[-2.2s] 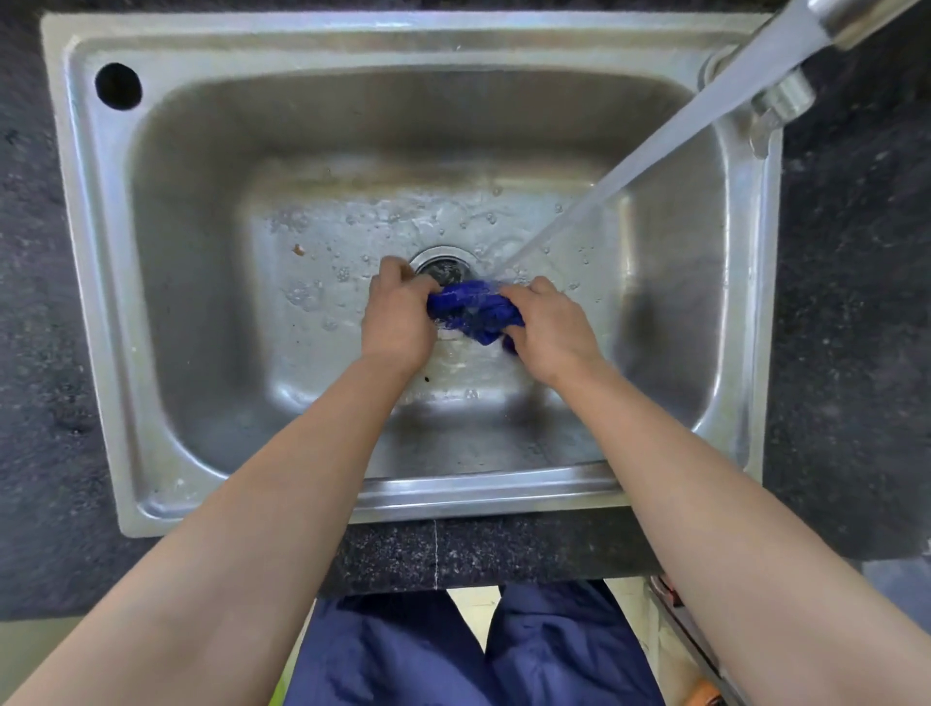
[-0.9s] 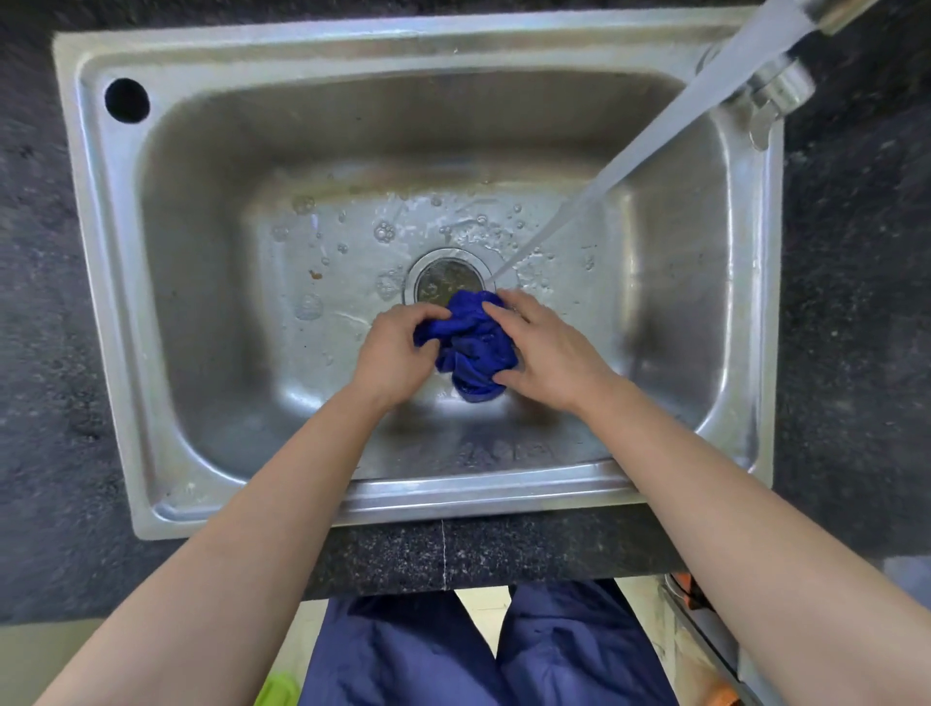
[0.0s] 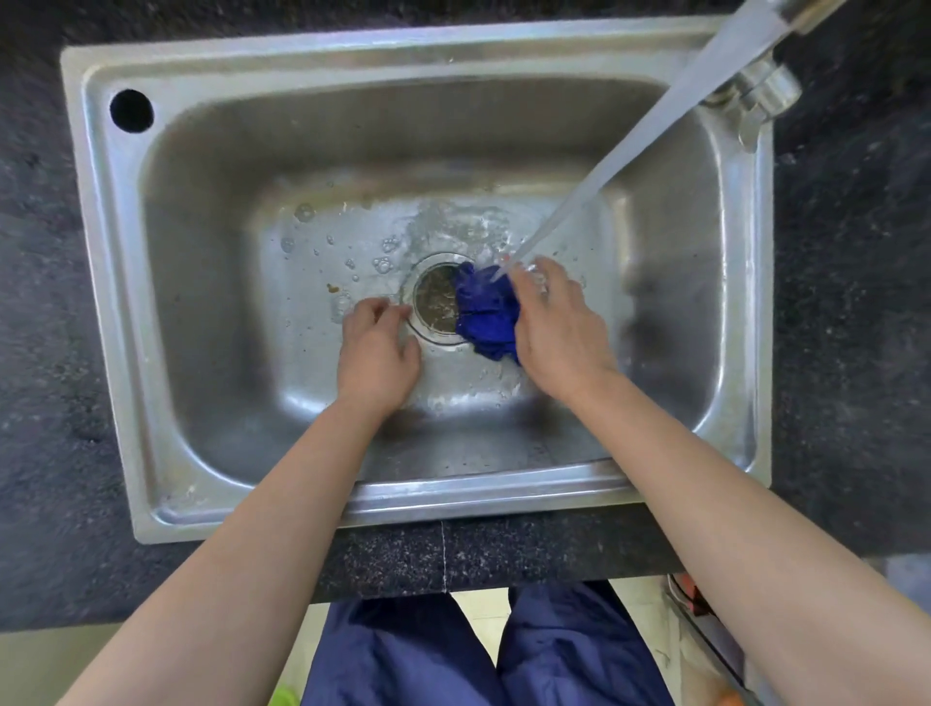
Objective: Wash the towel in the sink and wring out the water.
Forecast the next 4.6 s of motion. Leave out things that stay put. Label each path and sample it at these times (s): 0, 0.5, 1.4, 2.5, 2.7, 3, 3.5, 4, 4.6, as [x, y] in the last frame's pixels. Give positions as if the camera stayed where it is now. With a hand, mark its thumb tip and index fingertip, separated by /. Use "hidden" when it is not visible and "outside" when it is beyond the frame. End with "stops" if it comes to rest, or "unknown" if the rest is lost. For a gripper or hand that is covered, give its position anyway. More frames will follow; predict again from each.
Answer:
blue towel: [487, 310] [484, 317] [500, 304] [500, 304] [500, 304] [491, 350] [480, 367] [436, 227] [401, 314]
metal faucet lever: [749, 131] [749, 131] [749, 131] [819, 77] [826, 73] stops
left hand: [406, 341]/[404, 315] [407, 354]/[412, 324] [419, 389]/[420, 341] [418, 381]/[421, 345] [416, 374]/[419, 344] [427, 327]/[424, 321] [458, 335]/[462, 323] [339, 274]/[363, 237] [473, 397]/[441, 370]
right hand: [520, 319]/[506, 258] [518, 331]/[507, 291] [680, 207]/[755, 157] [738, 128]/[810, 97] [531, 295]/[573, 213] [505, 375]/[509, 353] [504, 337]/[513, 338] [566, 202]/[582, 216] [504, 331]/[503, 337]

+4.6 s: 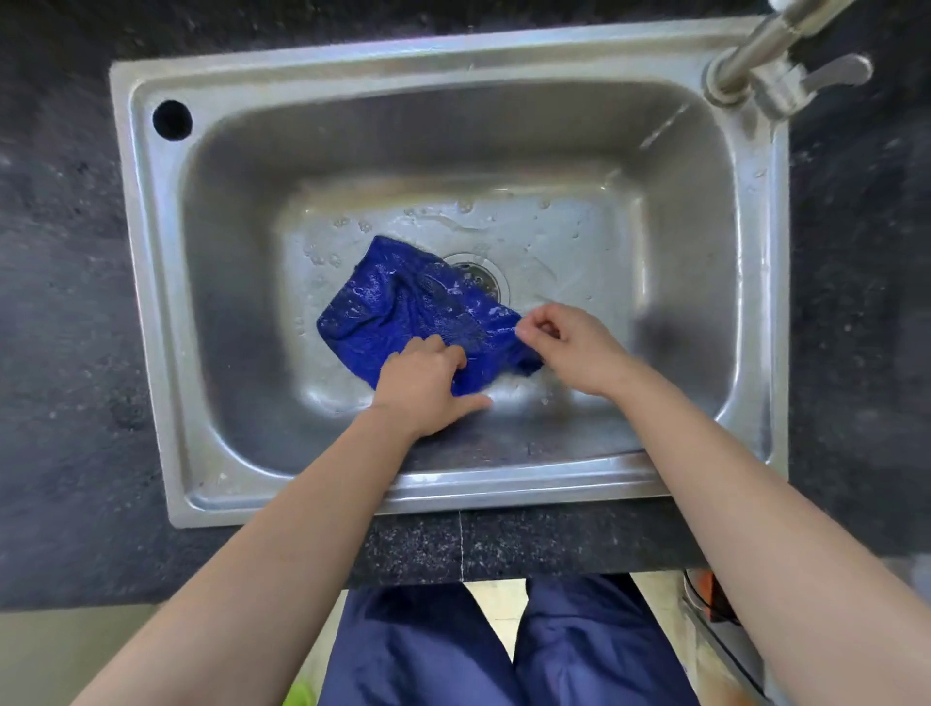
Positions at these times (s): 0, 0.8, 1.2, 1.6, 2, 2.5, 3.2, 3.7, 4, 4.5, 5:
blue towel: [419, 313] [438, 292] [436, 287] [470, 282] [481, 227] [450, 303] [490, 306] [500, 315] [491, 343] stops
left hand: [489, 394]/[458, 367] [393, 291]/[395, 276] [517, 311]/[474, 309] [419, 308]/[418, 315] [120, 193]/[149, 206] [152, 150]/[157, 167] [346, 341]/[350, 331] [395, 310]/[400, 284] [391, 370]/[375, 357] [418, 383]/[413, 348] [390, 375]/[377, 309]
right hand: [519, 330]/[519, 335] [528, 248]/[522, 237] [564, 263]/[564, 253] [621, 251]/[622, 236] [843, 162]/[835, 123] [633, 288]/[630, 280] [660, 352]/[640, 342] [606, 316]/[591, 254] [602, 358]/[593, 322] [603, 348]/[592, 317] [606, 353]/[612, 319]

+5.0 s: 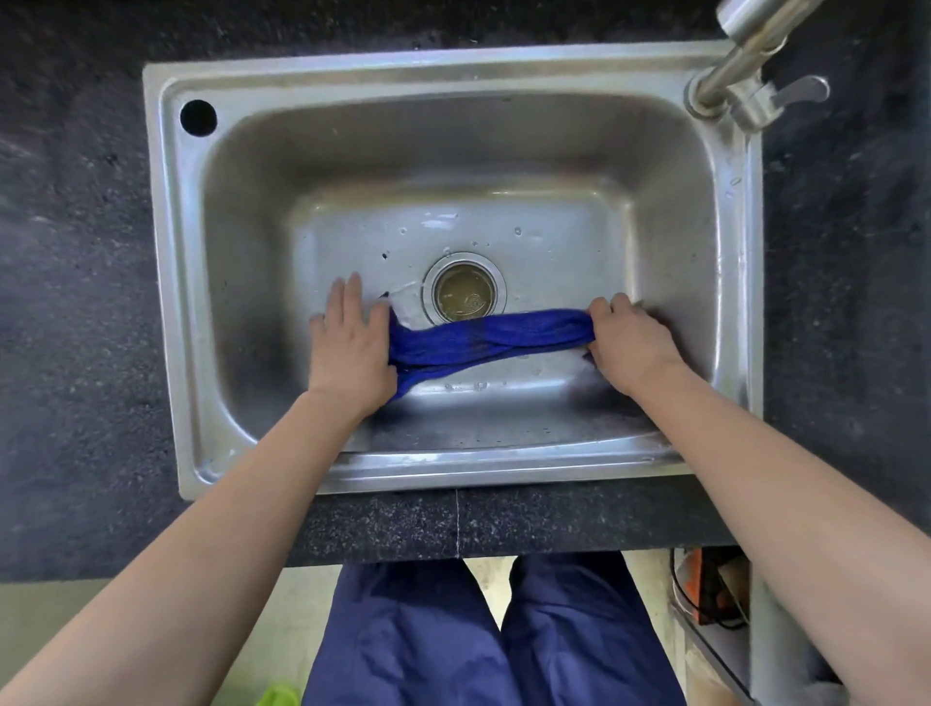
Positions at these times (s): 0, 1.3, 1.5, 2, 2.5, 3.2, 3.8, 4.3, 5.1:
blue towel: [483, 339] [439, 344] [442, 334] [451, 340] [484, 266] [448, 210] [404, 169] [415, 221] [382, 182]
left hand: [391, 366]/[381, 303] [415, 345]/[397, 354] [467, 383]/[393, 344] [418, 370]/[408, 342] [393, 287]/[406, 253] [383, 252]/[338, 271] [357, 116]/[393, 141] [370, 226]/[391, 173] [382, 243]/[366, 76]
right hand: [597, 350]/[603, 317] [502, 369]/[496, 355] [532, 343]/[502, 284] [496, 319]/[475, 303] [531, 300]/[559, 265] [513, 195]/[581, 275] [503, 248]/[428, 47] [432, 241]/[495, 249] [478, 204]/[416, 29]

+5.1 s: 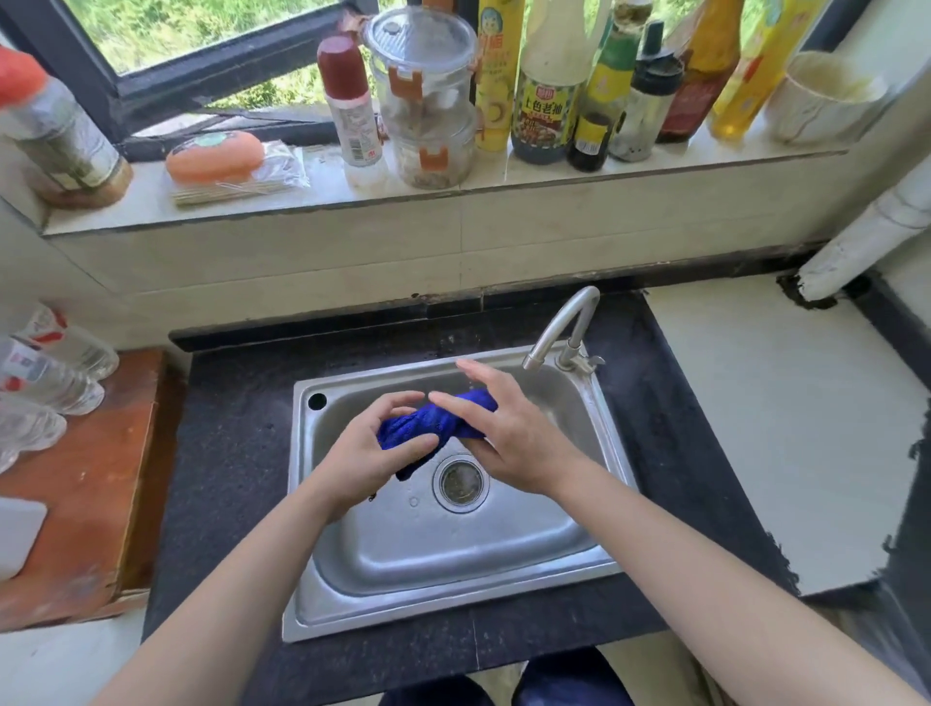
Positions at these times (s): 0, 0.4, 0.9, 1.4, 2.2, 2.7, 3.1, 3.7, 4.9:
blue towel: [433, 422] [434, 415] [438, 441] [428, 443] [435, 447] [420, 474] [412, 403] [434, 448] [417, 433]
left hand: [436, 438]/[428, 397] [417, 428]/[415, 383] [425, 449]/[432, 441] [438, 456]/[429, 461] [410, 442]/[402, 427] [404, 476]/[390, 454] [403, 422]/[396, 434] [448, 472]/[444, 475] [403, 458]/[400, 446]
right hand: [461, 425]/[441, 387] [448, 416]/[441, 404] [456, 448]/[444, 431] [470, 427]/[432, 398] [441, 451]/[441, 466] [433, 486]/[439, 484] [451, 441]/[448, 367] [427, 420]/[425, 393] [457, 437]/[433, 392]

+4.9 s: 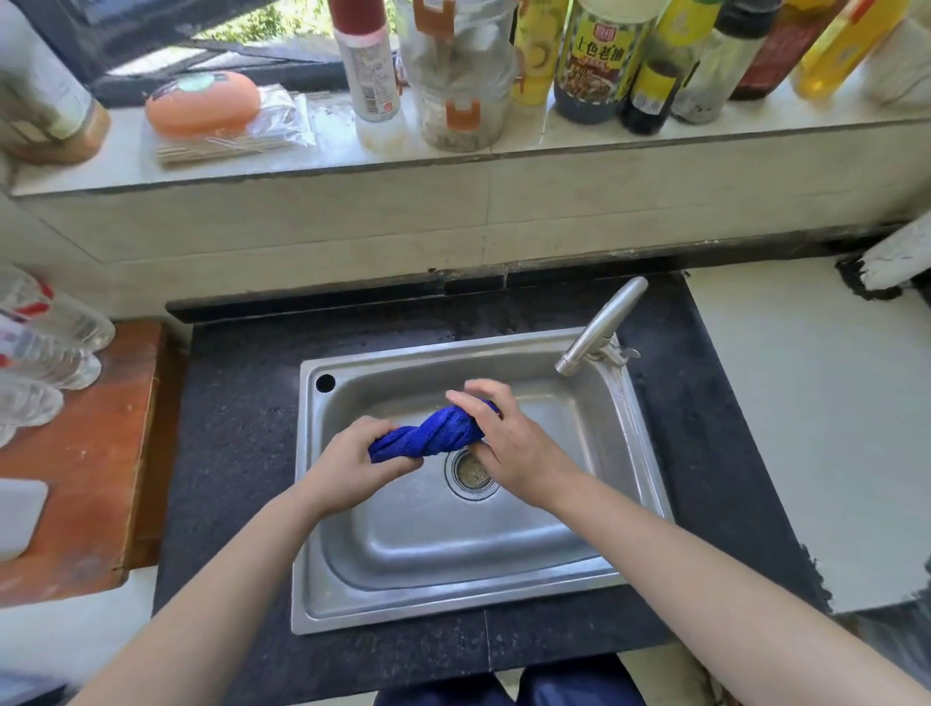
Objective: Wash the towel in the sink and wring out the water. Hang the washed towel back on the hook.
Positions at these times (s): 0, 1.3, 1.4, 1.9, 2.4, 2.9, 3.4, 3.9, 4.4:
blue towel: [433, 434] [430, 451] [428, 450] [414, 438] [382, 439] [462, 497] [477, 503] hidden hidden
left hand: [418, 461]/[415, 448] [414, 459]/[382, 477] [409, 452]/[378, 473] [391, 447]/[367, 448] [375, 475]/[385, 425] [429, 434]/[462, 435] [283, 572]/[297, 596] unknown
right hand: [476, 439]/[452, 391] [444, 445]/[464, 485] [444, 442]/[464, 485] [432, 464]/[443, 425] [431, 448]/[426, 410] [485, 488]/[456, 448] [596, 386]/[593, 391] outside unknown

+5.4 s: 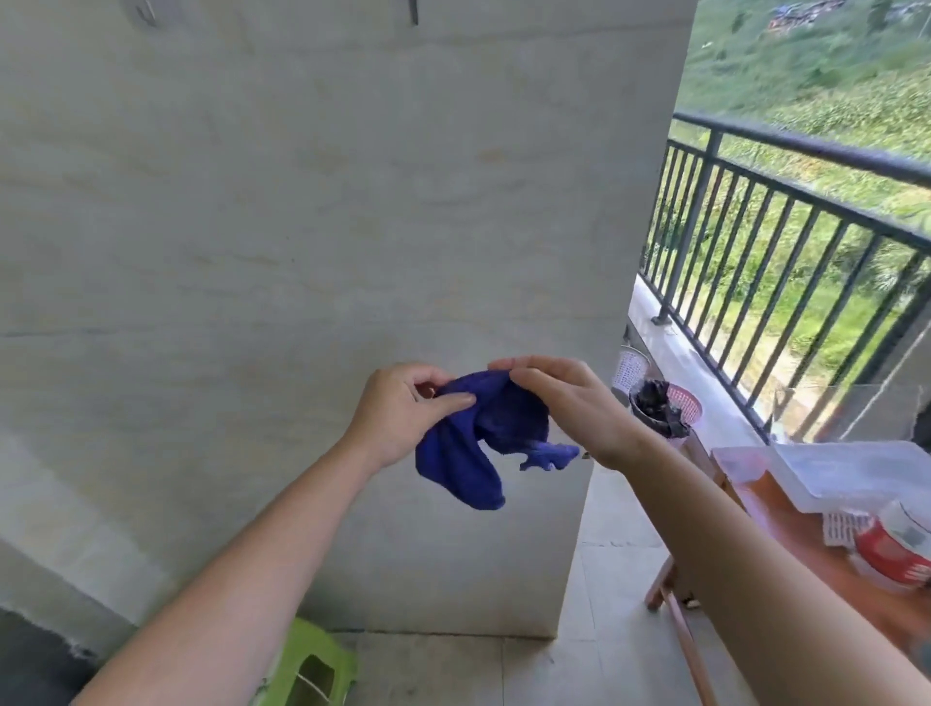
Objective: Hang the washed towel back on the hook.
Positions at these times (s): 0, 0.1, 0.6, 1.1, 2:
blue towel: [484, 429] [475, 413] [361, 340] [358, 345] [378, 208]
left hand: [469, 399]/[463, 394] [465, 379]/[459, 370] [379, 273]/[376, 266] [339, 285]/[332, 290] [336, 83]/[342, 88]
right hand: [517, 374]/[490, 372] [507, 373]/[491, 361] [394, 317]/[404, 314] [397, 287]/[416, 295] [432, 98]/[434, 88]

